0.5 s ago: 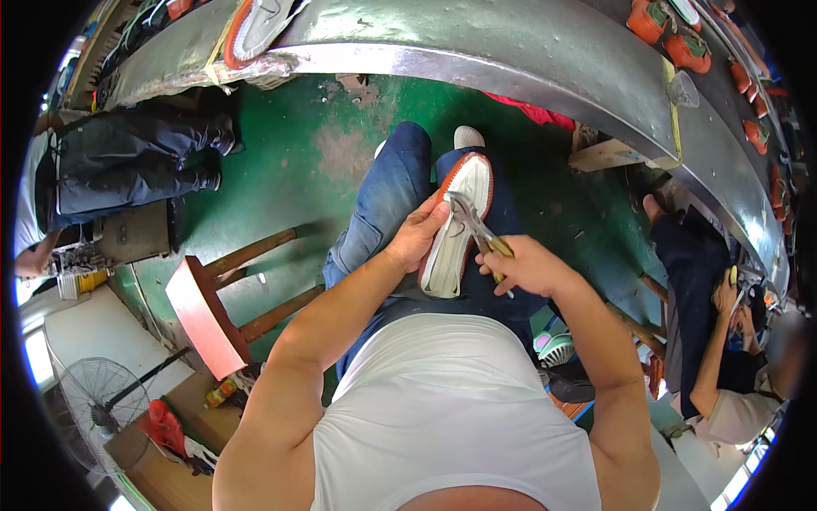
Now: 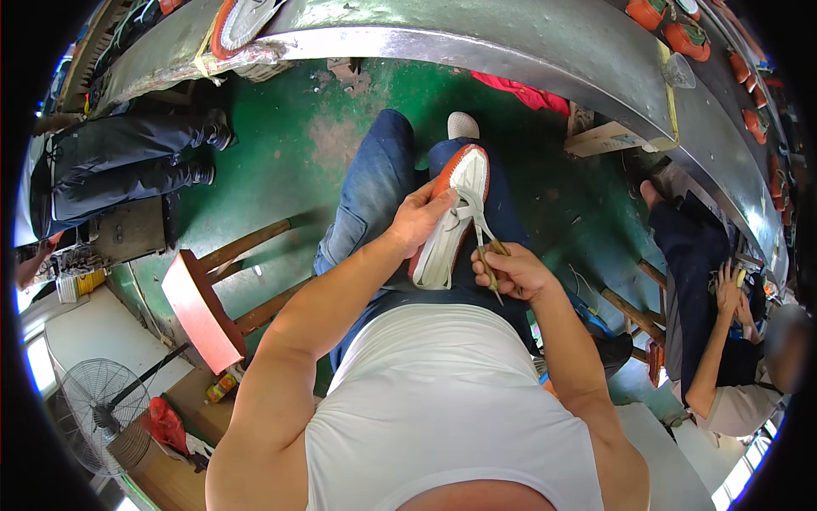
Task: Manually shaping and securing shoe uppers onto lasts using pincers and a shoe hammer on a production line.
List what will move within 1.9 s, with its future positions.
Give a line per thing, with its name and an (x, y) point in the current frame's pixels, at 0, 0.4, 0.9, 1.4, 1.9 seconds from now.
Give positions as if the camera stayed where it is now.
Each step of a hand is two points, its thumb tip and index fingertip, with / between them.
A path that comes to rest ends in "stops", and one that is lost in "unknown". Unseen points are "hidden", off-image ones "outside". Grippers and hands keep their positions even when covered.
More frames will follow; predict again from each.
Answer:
metal lasting pincers with yellowish handles: (481, 227) (490, 190) (483, 243) (460, 242) (460, 270)
left hand: (452, 188)/(457, 180) (463, 192)/(462, 187) (461, 195)/(460, 193) (452, 198)/(453, 192) (459, 217)/(451, 193)
right hand: (484, 253)/(474, 256) (498, 202)/(503, 218) (505, 274)/(506, 264) (482, 258)/(488, 248) (490, 280)/(493, 262)

